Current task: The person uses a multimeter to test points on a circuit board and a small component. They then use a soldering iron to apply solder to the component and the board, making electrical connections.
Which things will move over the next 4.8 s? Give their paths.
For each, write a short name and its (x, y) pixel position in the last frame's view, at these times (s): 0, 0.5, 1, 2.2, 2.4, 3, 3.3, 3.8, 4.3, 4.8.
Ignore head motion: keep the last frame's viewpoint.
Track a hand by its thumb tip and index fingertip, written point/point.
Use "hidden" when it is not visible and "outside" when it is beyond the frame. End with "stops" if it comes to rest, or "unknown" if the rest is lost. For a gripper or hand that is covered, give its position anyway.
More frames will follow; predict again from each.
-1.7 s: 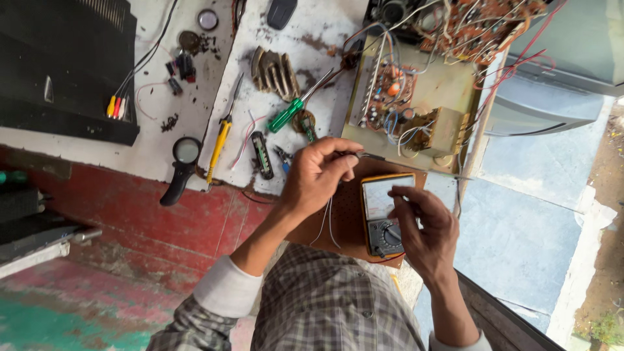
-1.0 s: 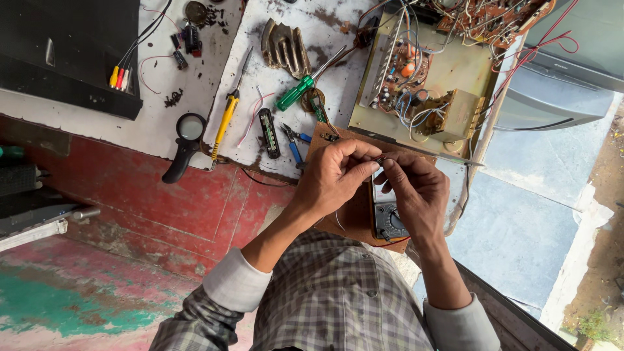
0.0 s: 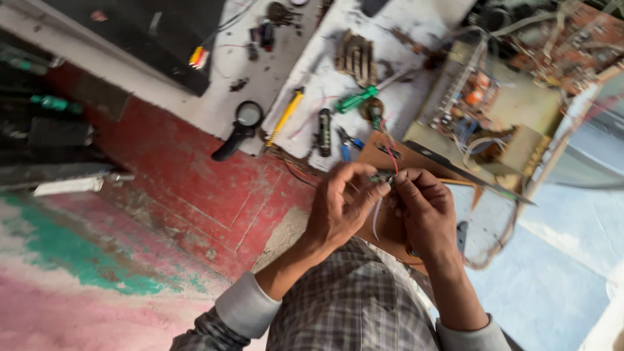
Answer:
yellow soldering iron: (295, 99) (295, 99) (295, 99) (315, 93) (314, 94) (372, 142) (365, 176) (333, 176) (340, 173) (344, 170)
small dark component with leads: (391, 179) (324, 212) (305, 230) (227, 120) (235, 114) (277, 114) (287, 112) (303, 111) (307, 109) (306, 107)
short thin red wire: (394, 161) (326, 196) (307, 237) (227, 98) (238, 87) (287, 83) (299, 90) (312, 85) stops
left hand: (381, 187)/(375, 170) (320, 213)/(322, 205) (301, 230)/(304, 217) (221, 121)/(223, 115) (226, 115)/(229, 111) (269, 112)/(270, 109) (284, 111)/(286, 110) (300, 112)/(303, 111) (306, 112)/(308, 109) (305, 110)/(305, 107)
right hand: (399, 180)/(392, 182) (344, 206)/(339, 193) (320, 234)/(315, 220) (293, 147)/(287, 118) (286, 152)/(292, 117) (367, 146)/(377, 157) (354, 179)/(359, 164) (322, 184)/(329, 174) (333, 181)/(338, 176) (336, 177)/(343, 174)

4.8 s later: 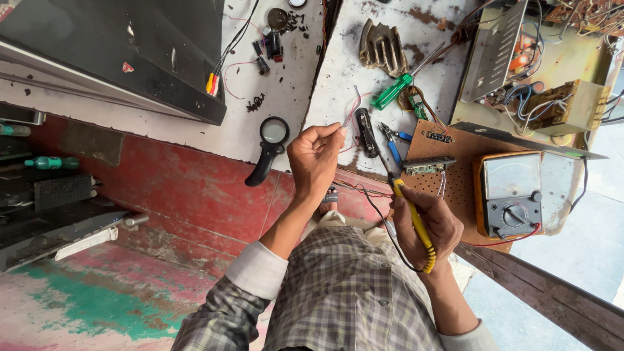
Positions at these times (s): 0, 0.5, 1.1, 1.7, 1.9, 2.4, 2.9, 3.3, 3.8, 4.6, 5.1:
yellow soldering iron: (398, 185) (347, 195) (343, 196) (344, 195) (343, 195) (345, 178) (348, 118) (563, 226) outside outside outside
small dark component with leads: (342, 128) (304, 131) (306, 133) (305, 133) (306, 134) (304, 131) (301, 125) (403, 123) (592, 116) (608, 154) (596, 148)
short thin red wire: (355, 103) (349, 150) stops
left hand: (342, 132)/(340, 128) (305, 137)/(303, 129) (306, 138)/(304, 133) (305, 138)/(302, 133) (305, 138)/(303, 134) (302, 137)/(301, 131) (300, 132)/(299, 122) (400, 127)/(403, 117) (587, 113)/(584, 111) (612, 157)/(605, 152) (586, 153)/(592, 146)
right hand: (400, 197)/(407, 192) (356, 204)/(358, 193) (355, 206)/(357, 195) (358, 204)/(360, 194) (358, 204)/(359, 194) (346, 190)/(347, 178) (341, 136)/(345, 120) (544, 250)/(544, 241) outside (607, 170)/outside (603, 159)/outside

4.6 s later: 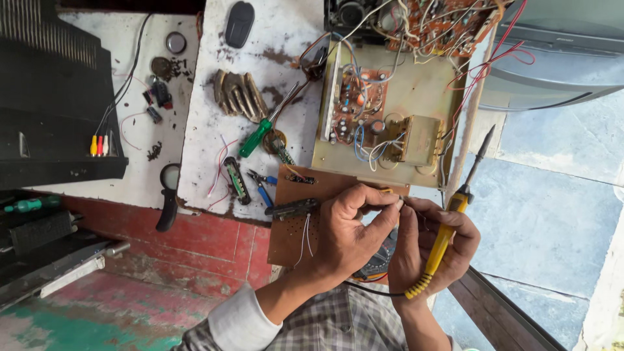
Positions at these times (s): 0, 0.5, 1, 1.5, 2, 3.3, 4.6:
yellow soldering iron: (458, 204) (435, 196) (421, 198) (518, 230) (531, 216) (515, 188) (401, 124)
small dark component with leads: (402, 200) (379, 201) (369, 219) hidden hidden hidden hidden
left hand: (396, 208)/(392, 202) (367, 208)/(369, 201) (354, 208)/(364, 204) (367, 99)/(362, 106) (364, 104)/(358, 110) (365, 110)/(362, 110) (360, 102)/(363, 108)
right hand: (411, 213)/(442, 214) (394, 207)/(417, 210) (391, 214)/(408, 214) (472, 237)/(490, 241) (487, 222)/(506, 226) (533, 203)/(529, 200) (409, 116)/(405, 128)

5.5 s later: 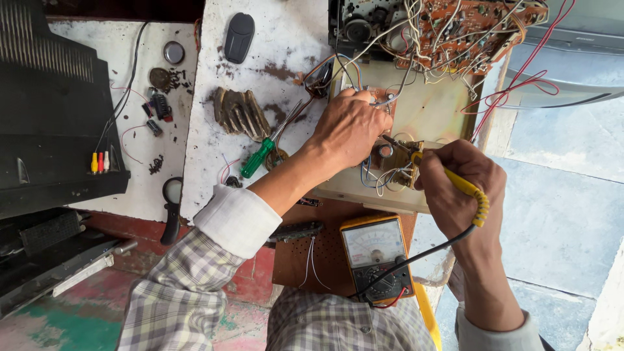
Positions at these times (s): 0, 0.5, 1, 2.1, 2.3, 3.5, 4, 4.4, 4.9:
yellow soldering iron: (421, 159) (420, 156) (419, 155) (498, 209) (510, 212) (533, 233) (535, 238) (533, 242) (528, 247)
left hand: (381, 130)/(382, 130) (372, 124)/(382, 129) (372, 123)/(382, 129) (377, 131)/(377, 132) (378, 130)/(380, 128) (369, 138)/(373, 128) (371, 134)/(375, 123) (367, 129)/(379, 122) (366, 130)/(375, 128)
right hand: (429, 153)/(425, 165) (430, 151)/(423, 163) (429, 151)/(423, 163) (524, 213)/(513, 219) (536, 217)/(524, 223) (554, 234)/(538, 233) (566, 247)/(558, 253) (564, 253)/(556, 259) (560, 258)/(550, 262)

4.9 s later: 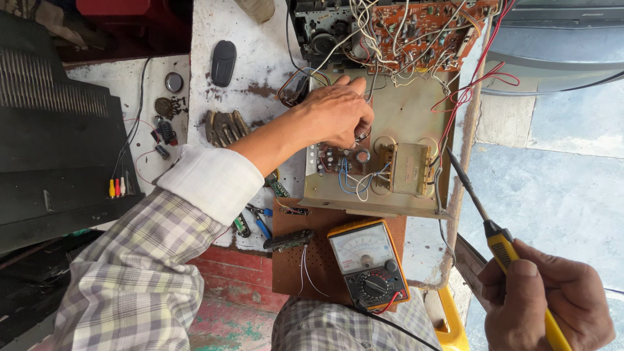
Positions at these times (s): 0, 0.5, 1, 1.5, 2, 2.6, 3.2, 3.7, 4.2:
yellow soldering iron: (502, 248) (504, 246) (511, 249) (526, 253) (533, 254) (550, 276) (529, 343) outside hidden
left hand: (342, 137)/(350, 135) (349, 151)/(351, 134) (349, 145)/(353, 133) (346, 126)/(360, 129) (344, 136)/(351, 130) (349, 123)/(350, 125) (219, 222)/(213, 216) (209, 231)/(203, 228) (216, 237)/(210, 234)
right hand: (533, 257)/(525, 263) (537, 259)/(526, 266) (546, 267)/(541, 268) (540, 253)/(531, 248) (555, 258)/(532, 256) (563, 305)/(547, 278) outside/(517, 349) outside outside

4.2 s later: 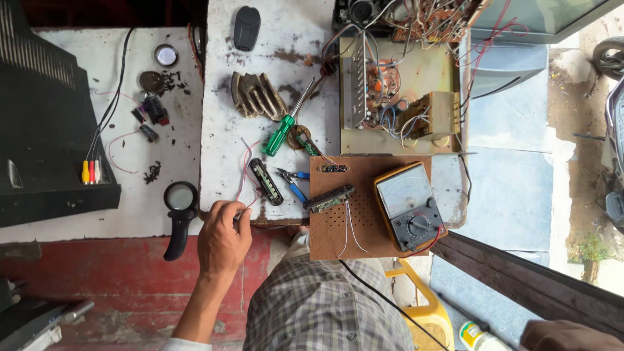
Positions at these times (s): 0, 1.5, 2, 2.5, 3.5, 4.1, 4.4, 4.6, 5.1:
yellow soldering iron: hidden hidden hidden (536, 202) (463, 241) (443, 240) (439, 240) (442, 239) (448, 241)
short thin red wire: (252, 203) (261, 196) (244, 166) (243, 172) stops
green and black circuit module with white wires: (330, 199) (330, 199) (330, 199) (330, 199) (365, 229) (377, 241) (377, 241) (378, 242) (385, 251)
left hand: (248, 209)/(241, 206) (247, 202)/(245, 200) (232, 184)/(226, 184) (311, 221)/(321, 211) (368, 221)/(378, 216) (375, 228)/(386, 229) (374, 229)/(384, 231) (377, 228)/(385, 230) (387, 237)/(399, 234)

